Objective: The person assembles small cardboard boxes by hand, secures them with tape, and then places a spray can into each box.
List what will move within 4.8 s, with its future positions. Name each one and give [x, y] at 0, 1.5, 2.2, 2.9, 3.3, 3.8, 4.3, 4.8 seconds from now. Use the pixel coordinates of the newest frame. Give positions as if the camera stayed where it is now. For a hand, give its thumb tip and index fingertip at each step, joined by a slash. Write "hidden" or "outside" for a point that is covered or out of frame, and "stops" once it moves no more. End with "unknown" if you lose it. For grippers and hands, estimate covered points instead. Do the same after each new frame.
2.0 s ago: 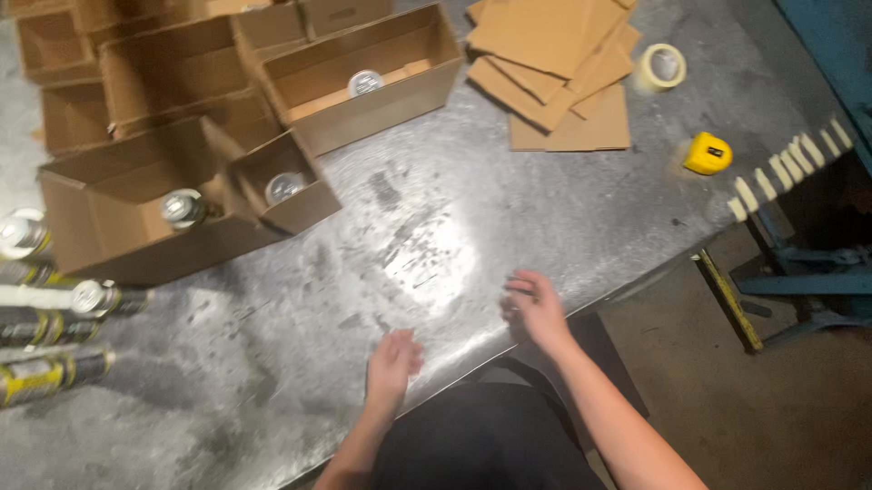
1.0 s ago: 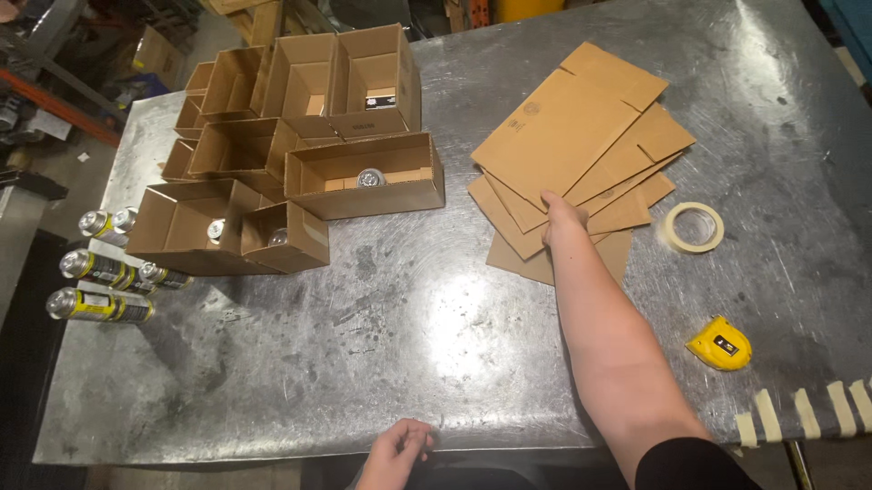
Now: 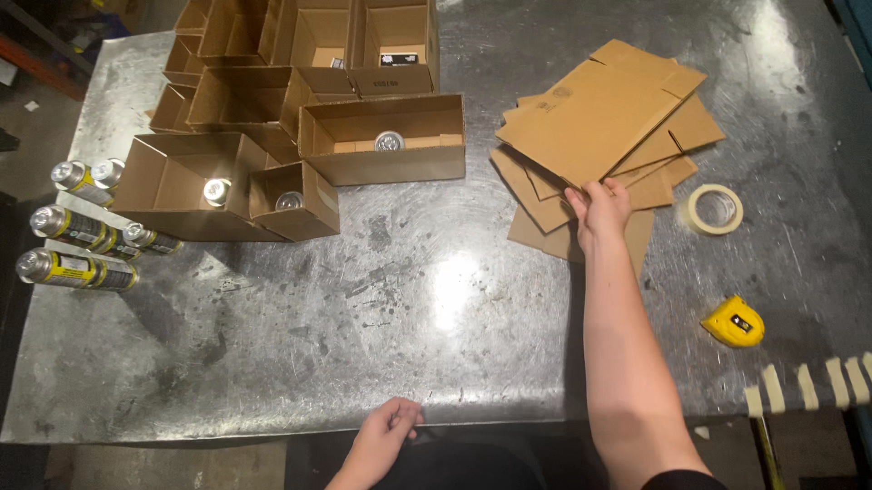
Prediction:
plain long cardboard box: [599, 116] [285, 380] [273, 383] [273, 378] [269, 383] [272, 383] [288, 375] [274, 379]
left hand: [415, 411]/[423, 416] [212, 368]/[246, 371] [209, 353]/[225, 333] [233, 372]/[235, 346] [190, 379]/[248, 359] [249, 383]/[228, 320] [250, 351]/[244, 318] [251, 355]/[236, 321]
right hand: [584, 185]/[605, 179] [403, 359]/[406, 320] [389, 406]/[383, 342] [377, 400]/[391, 348] [364, 412]/[390, 389] [359, 382]/[366, 345] [380, 385]/[378, 373] [315, 408]/[304, 366]

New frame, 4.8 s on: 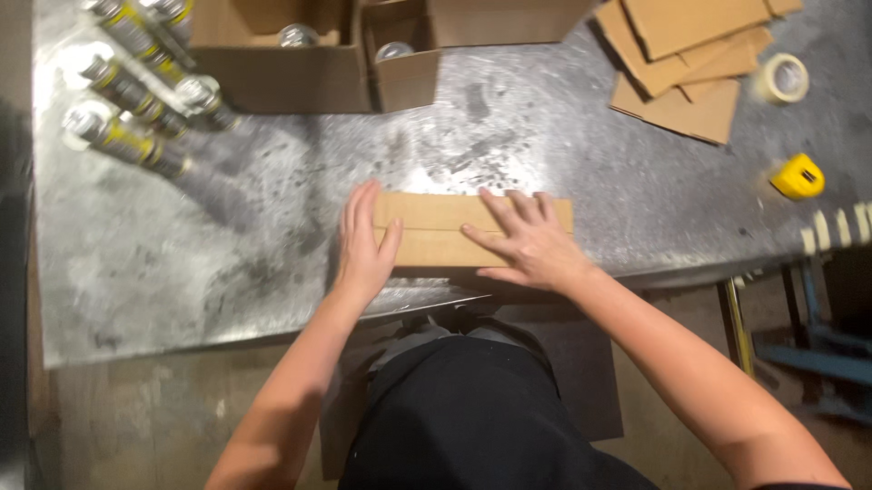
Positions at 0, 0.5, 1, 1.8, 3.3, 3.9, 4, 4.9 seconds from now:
plain long cardboard box: [463, 231] [477, 225] [586, 190] [588, 196] [443, 185] [430, 205] [433, 206] [433, 189]
strip of masking tape: [808, 241] [808, 241] [808, 241] [807, 262] outside [430, 172] [385, 180] [442, 188]
left hand: [400, 223]/[379, 187] [454, 273]/[480, 219] [568, 242]/[572, 181] [570, 234]/[581, 183] [428, 228]/[431, 176] [453, 237]/[441, 198] [438, 215]/[421, 179] [391, 168]/[405, 185]
right hand: [476, 271]/[463, 230] [490, 268]/[488, 237] [759, 319]/[761, 311] [790, 276]/[780, 283] outside [448, 163]/[453, 169] [422, 176]/[426, 177] [527, 196]/[521, 194]

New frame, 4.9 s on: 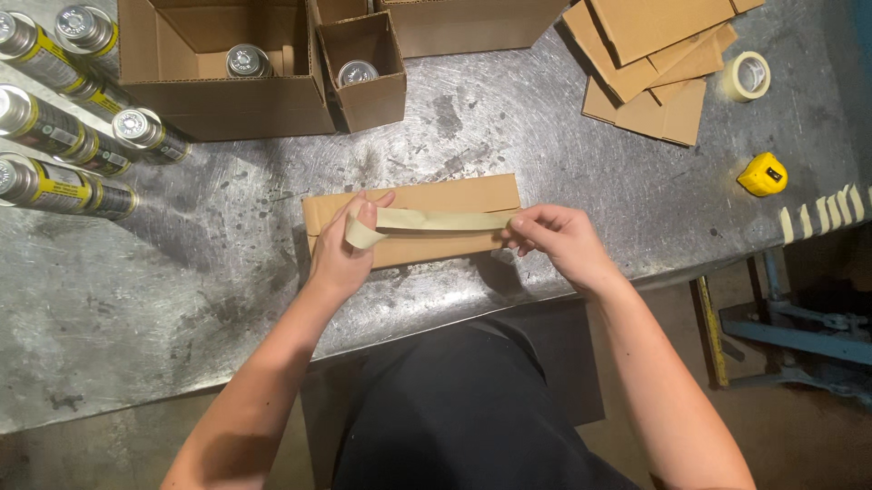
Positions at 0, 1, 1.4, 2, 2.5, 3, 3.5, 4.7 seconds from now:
strip of masking tape: [425, 222] [443, 225] [445, 227] [434, 227] [407, 223] [395, 229] [395, 229] [416, 225]
left hand: [370, 205]/[385, 218] [398, 225]/[390, 237] [399, 227]/[390, 239] [397, 228]/[389, 238] [361, 221]/[354, 233] [327, 232]/[325, 232] [323, 234]/[313, 232] [326, 230]/[303, 226]
right hand: [512, 223]/[505, 220] [516, 209]/[518, 203] [518, 212]/[536, 207] [503, 194]/[517, 159] [419, 199]/[422, 178] [407, 220]/[419, 184] [405, 220]/[418, 185] [512, 199]/[506, 194]

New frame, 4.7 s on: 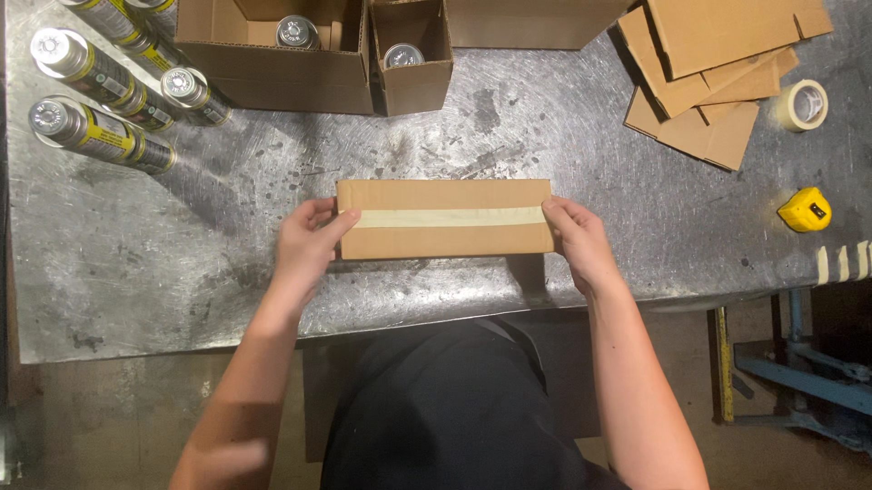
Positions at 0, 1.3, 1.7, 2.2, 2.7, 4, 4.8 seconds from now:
plain long cardboard box: [446, 219] [445, 215] [450, 225] [435, 228] [409, 215] [402, 228] [394, 240]
yellow and black spray can: [83, 131] [83, 131] [83, 131] [83, 131] [83, 131] [389, 235] [387, 238]
left hand: [360, 211]/[336, 205] [357, 207]/[344, 206] [363, 226]/[337, 208] [300, 266]/[313, 250] [235, 237]/[243, 241] [396, 252]/[373, 225] [201, 249]/[224, 247]
right hand: [547, 203]/[540, 197] [551, 199]/[543, 201] [571, 193]/[559, 198] [522, 254]/[540, 222] [497, 250]/[506, 222] [505, 234]/[508, 217] [521, 216]/[498, 214]

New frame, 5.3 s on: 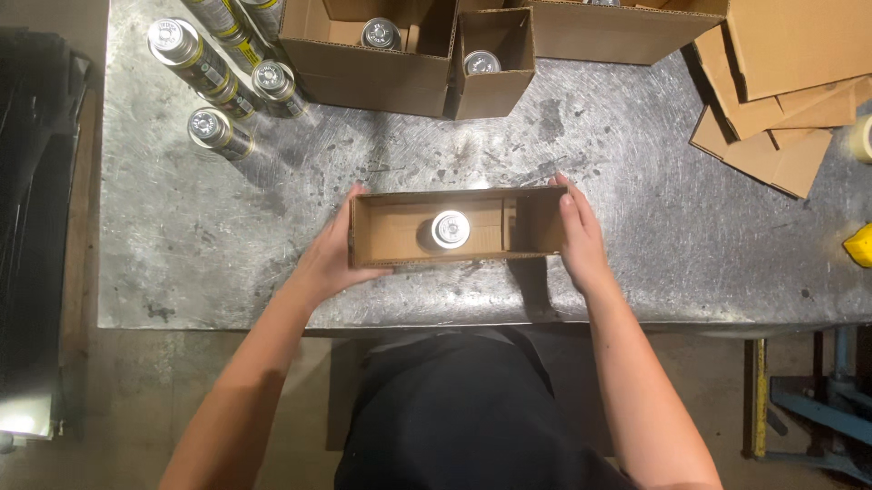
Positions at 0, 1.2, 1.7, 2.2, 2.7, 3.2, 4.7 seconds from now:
plain long cardboard box: [458, 227] [554, 205] [639, 105] [631, 63] [624, 78] stops
long cardboard box with printed stamp: [801, 44] [801, 44] [801, 44] [801, 44] [825, 34] outside [459, 248]
yellow and black spray can: [450, 230] [528, 210] [609, 118] [607, 75] stops
left hand: [391, 278]/[356, 182] [475, 240]/[448, 198] [532, 164]/[512, 170] [539, 127]/[533, 134] [579, 225]/[579, 232] [594, 255]/[597, 262] [318, 253]/[334, 244]
right hand: [568, 196]/[559, 178] [600, 254]/[612, 231] [669, 155]/[691, 142] [660, 134]/[694, 98] [755, 94]/[743, 110] [821, 106]/[822, 113] [576, 208]/[568, 179]

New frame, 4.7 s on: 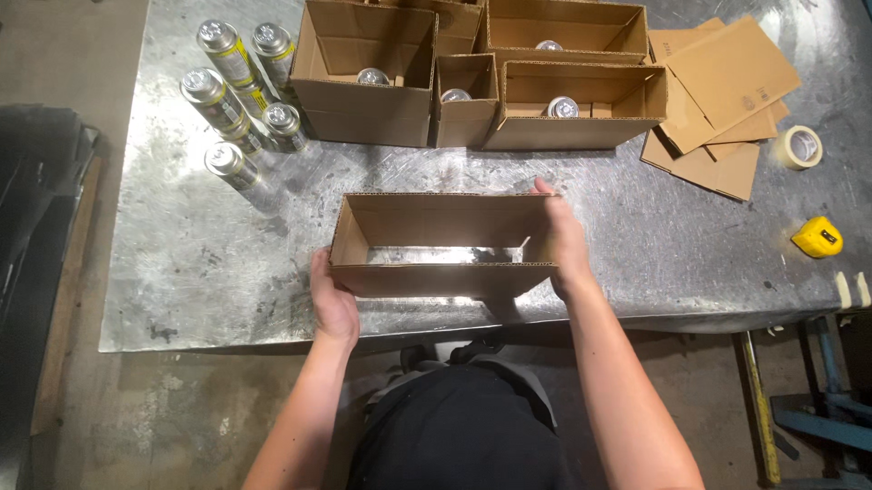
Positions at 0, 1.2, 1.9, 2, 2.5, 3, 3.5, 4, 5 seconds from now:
long cardboard box with printed stamp: [447, 245] [450, 255] [447, 255] [441, 254] [439, 254] [436, 243] [596, 231] [599, 227] [563, 230]
strip of masking tape: [843, 290] [843, 290] [843, 290] [843, 290] [843, 290] [843, 290] [843, 290] [843, 290] outside
left hand: [320, 255]/[334, 248] [377, 269]/[344, 253] [376, 256]/[350, 229] [376, 257]/[350, 230] [430, 280]/[415, 245] [434, 289]/[462, 253] [603, 275]/[623, 232] [580, 266]/[612, 227] [559, 276]/[567, 230]
right hand: [544, 201]/[536, 182] [512, 249]/[581, 193] [516, 240]/[515, 234] [513, 240]/[511, 236] [478, 287]/[465, 249] [477, 282]/[466, 243] [738, 378]/[743, 366] [798, 333]/[796, 325] outside

